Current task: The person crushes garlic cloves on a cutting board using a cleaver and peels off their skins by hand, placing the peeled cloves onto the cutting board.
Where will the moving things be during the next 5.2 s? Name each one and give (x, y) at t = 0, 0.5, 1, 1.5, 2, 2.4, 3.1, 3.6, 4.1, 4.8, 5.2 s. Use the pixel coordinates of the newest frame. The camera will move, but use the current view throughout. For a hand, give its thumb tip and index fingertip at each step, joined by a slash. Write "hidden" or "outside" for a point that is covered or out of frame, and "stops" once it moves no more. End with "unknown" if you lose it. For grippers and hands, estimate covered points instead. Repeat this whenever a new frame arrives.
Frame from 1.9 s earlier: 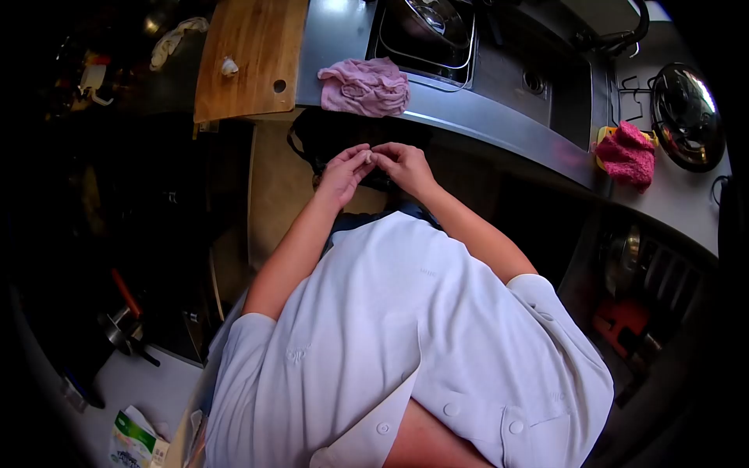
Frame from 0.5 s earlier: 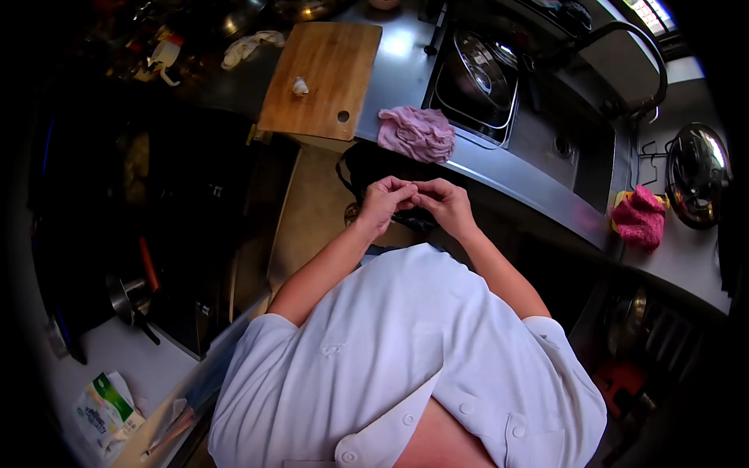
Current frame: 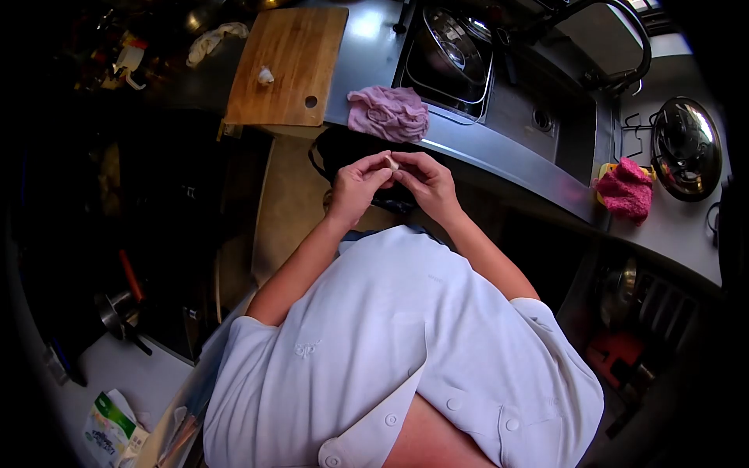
garlic clove: (391, 164) (390, 170) (366, 195) (318, 338) (299, 416) (296, 414) (294, 388) (399, 239) (382, 186) (390, 189) (392, 192)
left hand: (388, 169)/(391, 152) (384, 175)/(387, 167) (373, 198)/(365, 190) (316, 345)/(311, 340) (299, 416)/(297, 413) (296, 416)/(294, 411) (294, 385)/(292, 377) (395, 237)/(401, 227) (372, 182)/(379, 175) (381, 183)/(389, 189) (381, 185)/(390, 193)
right hand: (396, 172)/(394, 156) (396, 179)/(394, 161) (378, 201)/(364, 192) (324, 336)/(322, 333) (301, 418)/(299, 417) (298, 416)/(295, 415) (296, 397)/(293, 394) (422, 221)/(421, 215) (399, 184)/(396, 176) (399, 194)/(402, 191) (403, 196)/(402, 192)

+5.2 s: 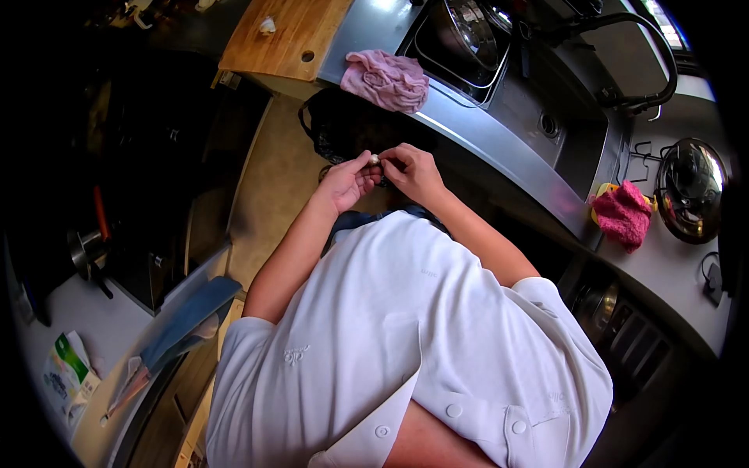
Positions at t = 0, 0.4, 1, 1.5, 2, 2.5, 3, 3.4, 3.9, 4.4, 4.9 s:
left hand: (364, 151)/(373, 161) (364, 148)/(372, 159) (367, 153)/(377, 153) (368, 149)/(380, 146) (367, 146)/(378, 143) (371, 150)/(384, 147) (367, 147)/(377, 143) stops
right hand: (384, 165)/(384, 160) (383, 165)/(385, 160) (385, 157)/(383, 152) (384, 155)/(384, 151) (377, 152)/(384, 150) (379, 156)/(385, 153) (373, 161)/(374, 143) (380, 148)/(377, 144) (378, 153)/(378, 147) (379, 158)/(379, 151) (379, 154)/(386, 153)

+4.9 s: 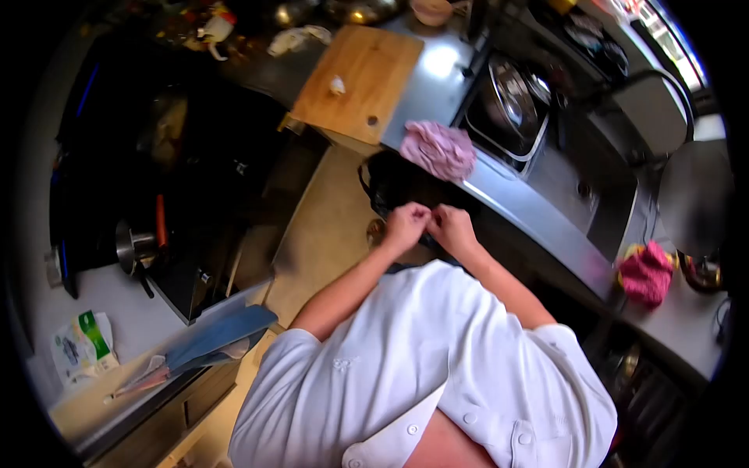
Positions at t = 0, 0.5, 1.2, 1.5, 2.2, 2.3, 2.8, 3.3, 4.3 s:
right hand: (428, 219)/(435, 218) (440, 215)/(435, 205) (431, 213)/(436, 217) (440, 213)/(444, 214) (434, 219)/(435, 214) (434, 220)/(436, 216) (438, 215)/(439, 210) (434, 217)/(436, 213) (443, 209)/(442, 202)

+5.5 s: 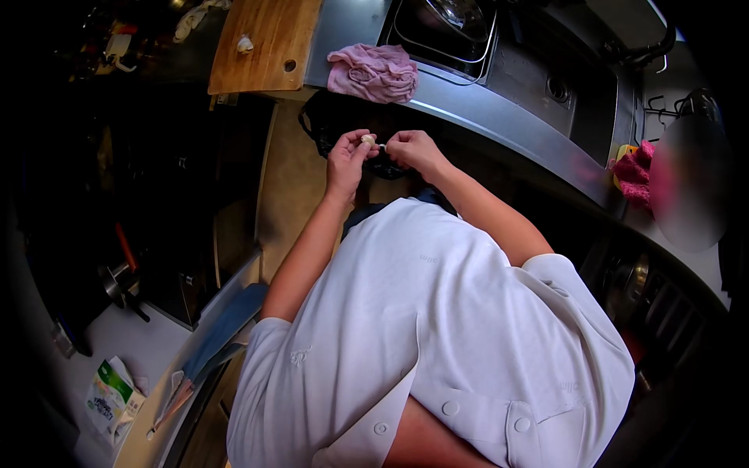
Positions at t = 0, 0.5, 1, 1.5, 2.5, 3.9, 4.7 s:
garlic clove: (367, 139) (372, 144) (373, 142) (367, 140) (375, 138) (365, 140) (299, 83)
left hand: (367, 141)/(367, 131) (370, 144)/(368, 136) (370, 142)/(368, 135) (374, 144)/(367, 126) (374, 141)/(370, 127) (364, 142)/(366, 128) (301, 83)/(298, 80)
right hand: (387, 147)/(387, 151) (382, 147)/(384, 143) (380, 145)/(384, 144) (384, 147)/(380, 138) (384, 142)/(391, 137) (392, 143)/(388, 133) outside

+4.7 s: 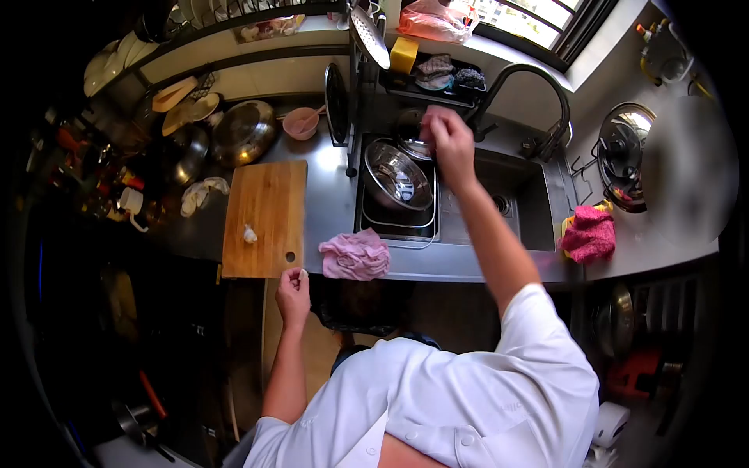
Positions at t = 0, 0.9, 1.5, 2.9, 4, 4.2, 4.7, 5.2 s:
garlic clove: (302, 273) (283, 255) (267, 213) (267, 213) (267, 213) (276, 214) (273, 220) (274, 231)
steel cleaver: hidden hidden (322, 215) (271, 201) (273, 184) (281, 186) stops
left hand: (304, 273)/(300, 270) (283, 255)/(279, 249) (263, 220)/(258, 214) (247, 245)/(247, 236) (267, 220)/(264, 214) (270, 219)/(271, 217) (270, 226)/(265, 217) (277, 233)/(275, 223)
right hand: (434, 119)/(427, 114) outside (354, 243)/(360, 228) (283, 236)/(275, 219) (285, 210)/(280, 200) (285, 222)/(284, 214) (277, 221)/(283, 218) (278, 232)/(283, 229)

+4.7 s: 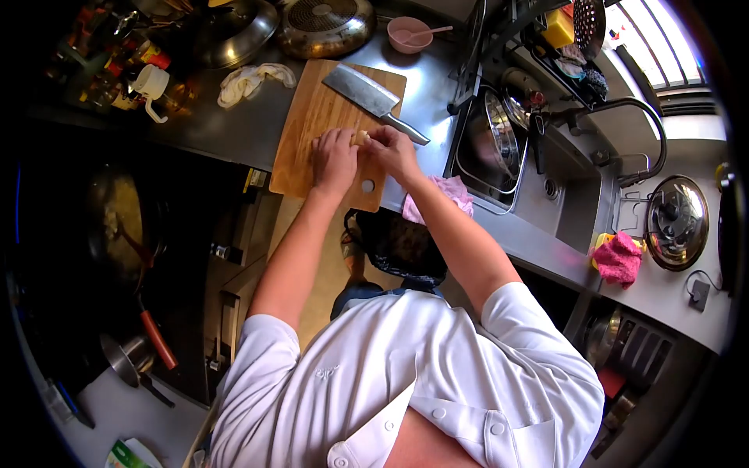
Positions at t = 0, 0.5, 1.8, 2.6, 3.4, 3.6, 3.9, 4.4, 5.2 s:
garlic clove: (360, 137) (366, 154) (376, 155) (386, 158) (385, 162) (381, 165) (303, 116) (339, 107) (333, 97)
piece of garlic skin: hidden hidden hidden hidden (407, 157) (416, 170) (421, 250) hidden hidden
left hand: (356, 144)/(354, 132) (367, 157)/(366, 144) (380, 158)/(379, 146) (386, 161)/(383, 147) (377, 166)/(383, 156) (373, 166)/(378, 157) (324, 116)/(323, 111) (338, 112)/(344, 98) (355, 120)/(357, 117)
right hand: (364, 139)/(368, 137) (375, 158)/(380, 155) (389, 158)/(388, 149) (395, 167)/(400, 165) (409, 166)/(408, 169) (419, 180)/(420, 183) (428, 256)/(430, 251) (408, 246)/(412, 244) (405, 250)/(407, 245)

